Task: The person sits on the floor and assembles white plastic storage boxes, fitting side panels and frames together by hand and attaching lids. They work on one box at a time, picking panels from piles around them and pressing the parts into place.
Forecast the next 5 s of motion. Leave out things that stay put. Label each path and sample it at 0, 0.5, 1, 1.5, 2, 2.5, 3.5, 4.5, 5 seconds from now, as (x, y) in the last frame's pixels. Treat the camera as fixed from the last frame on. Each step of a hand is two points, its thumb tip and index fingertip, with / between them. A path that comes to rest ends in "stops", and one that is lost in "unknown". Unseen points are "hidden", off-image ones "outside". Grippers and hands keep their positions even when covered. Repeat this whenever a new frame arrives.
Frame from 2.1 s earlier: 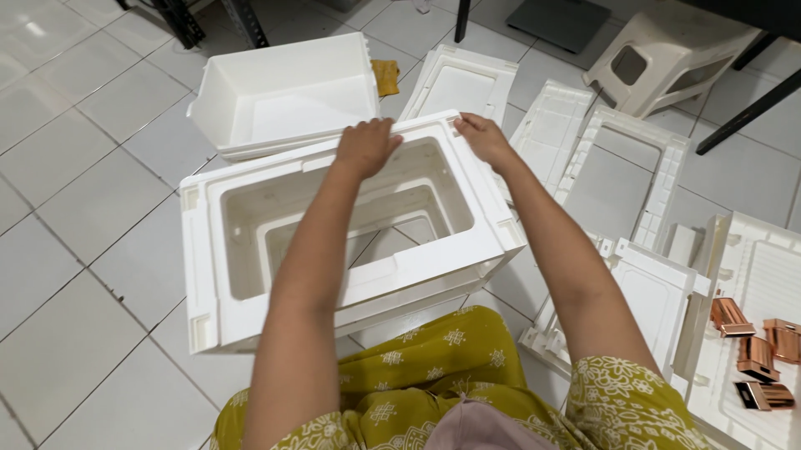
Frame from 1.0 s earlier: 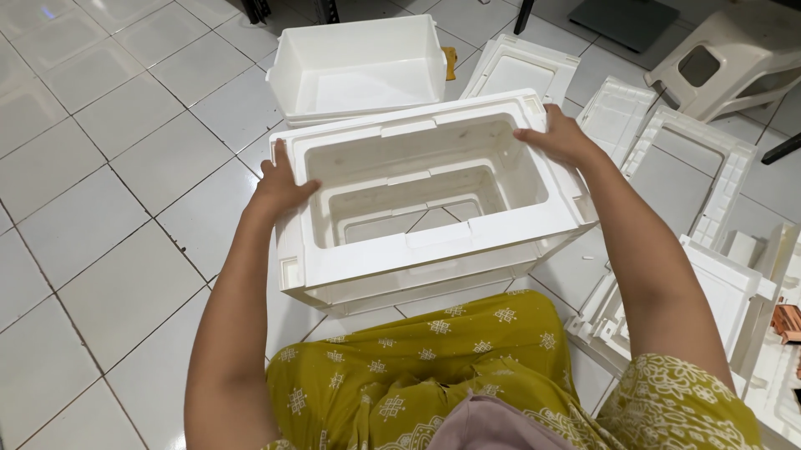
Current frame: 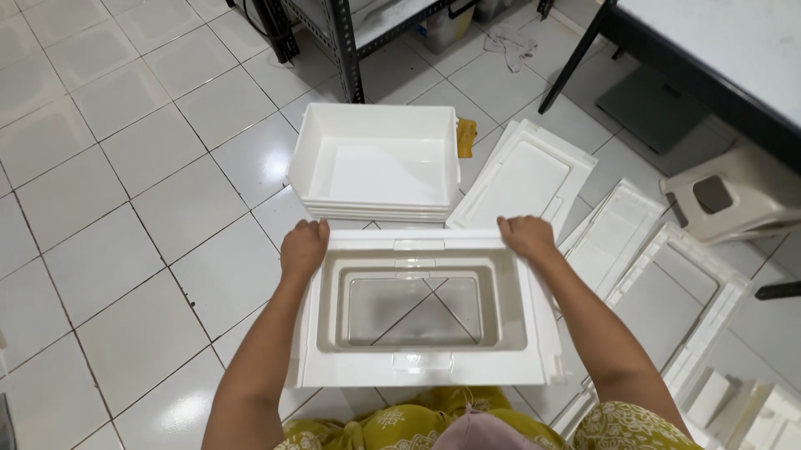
white plastic cabinet frame assembly: (423, 307) (437, 307) (458, 295) (458, 294) (450, 290) (448, 286) (443, 285) (421, 305) (421, 317)
left hand: (325, 221)/(319, 238) (328, 221)/(325, 231) (321, 231)/(332, 228) (321, 227)/(331, 223) (332, 265)/(328, 260) (330, 279)/(311, 265) (320, 283)/(303, 262) (387, 336)/(374, 304) (471, 328)/(458, 291)
right hand: (501, 221)/(509, 238) (381, 238)/(397, 242) (360, 250)/(364, 230) (359, 248)/(362, 224) (308, 229)/(335, 223) (378, 238)/(371, 213) (340, 270)/(343, 246) (545, 320)/(577, 306) (546, 329)/(581, 312)

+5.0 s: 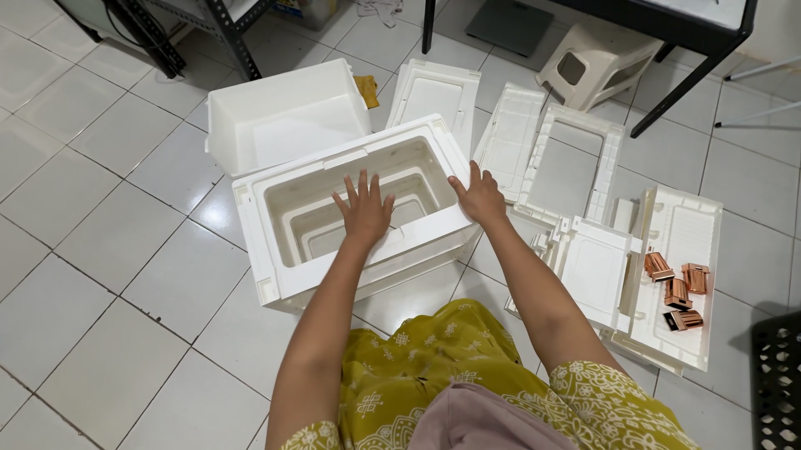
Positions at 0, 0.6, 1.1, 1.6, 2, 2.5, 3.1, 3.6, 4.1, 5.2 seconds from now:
white plastic side panel: (593, 266) (593, 266) (593, 266) (605, 266) (622, 197) (555, 123) (422, 190) (472, 123) (488, 136) (473, 141)
left hand: (393, 198)/(376, 177) (462, 184)/(449, 161) (567, 217)/(563, 198) (564, 228)/(558, 215) (568, 213)/(555, 197) (503, 185)/(486, 164) (348, 160)/(353, 155) (359, 176)/(356, 168) (387, 197)/(386, 191) (406, 192)/(405, 186)
right hand: (449, 179)/(474, 162) (485, 185)/(497, 167) (621, 284)/(634, 290) (626, 288)/(629, 293) (638, 228)/(637, 234) (541, 178)/(537, 177) (493, 157)/(493, 142) (524, 150)/(537, 148) (519, 172)/(541, 168) (503, 159)/(522, 128)

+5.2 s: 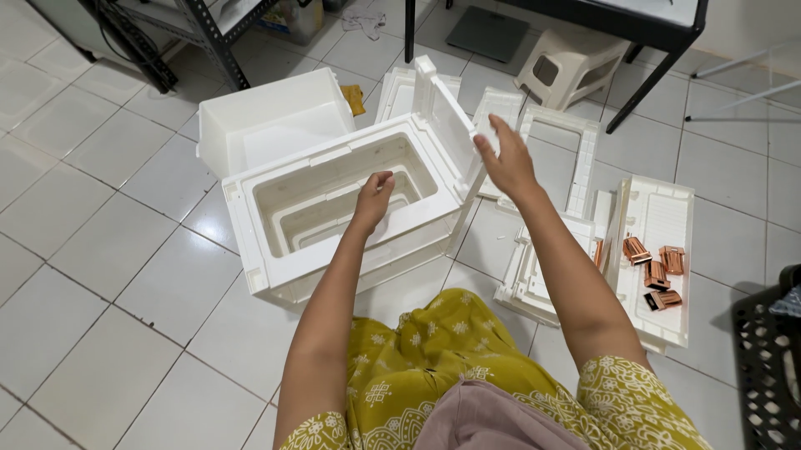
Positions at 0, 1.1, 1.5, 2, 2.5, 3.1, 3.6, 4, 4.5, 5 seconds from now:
white plastic side panel: (557, 259) (557, 259) (557, 259) (557, 259) (557, 259) (557, 259) (557, 259) (575, 245) (561, 94) (227, 160)
left hand: (391, 178)/(390, 174) (452, 137)/(458, 114) (441, 130)/(453, 109) (396, 143)/(400, 136) (418, 179)/(421, 172) (439, 198)/(440, 189) (483, 201)/(487, 195) (478, 201)/(482, 197) (486, 208)/(466, 157) (237, 209)/(193, 196)
right hand: (474, 138)/(491, 111) (436, 11)/outside (377, 60)/(380, 40) (388, 57)/(396, 29) (438, 131)/(442, 89) (570, 200)/(587, 196) (588, 278)/(601, 285) (602, 278)/(605, 276) (556, 167)/(559, 161) (290, 222)/(288, 212)

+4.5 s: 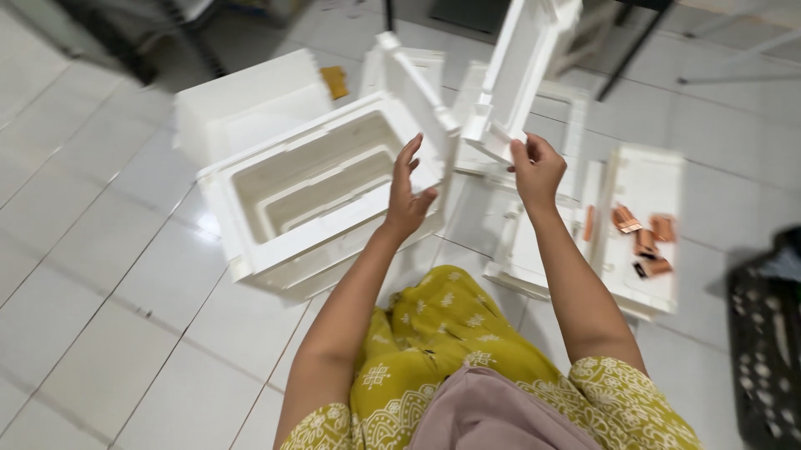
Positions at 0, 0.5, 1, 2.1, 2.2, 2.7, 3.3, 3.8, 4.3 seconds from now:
white plastic side panel: (519, 69) (176, 156) (151, 202) (165, 187) (175, 188) (150, 218) (171, 184) (202, 193) (209, 198)
left hand: (434, 190)/(415, 139) (183, 204)/(133, 193) (164, 248)/(123, 228) (218, 218)/(169, 201) (220, 223)/(174, 204) (93, 221)/(63, 170) (200, 172)/(179, 153) (187, 171)/(166, 163) (186, 171)/(180, 165)
right hand: (514, 144)/(519, 138) (250, 215)/(249, 205) (248, 241)/(245, 230) (253, 251)/(246, 245) (253, 252)/(246, 246) (255, 253)/(251, 249) (241, 202)/(242, 199) (24, 84)/(4, 25) (102, 153)/(124, 134)

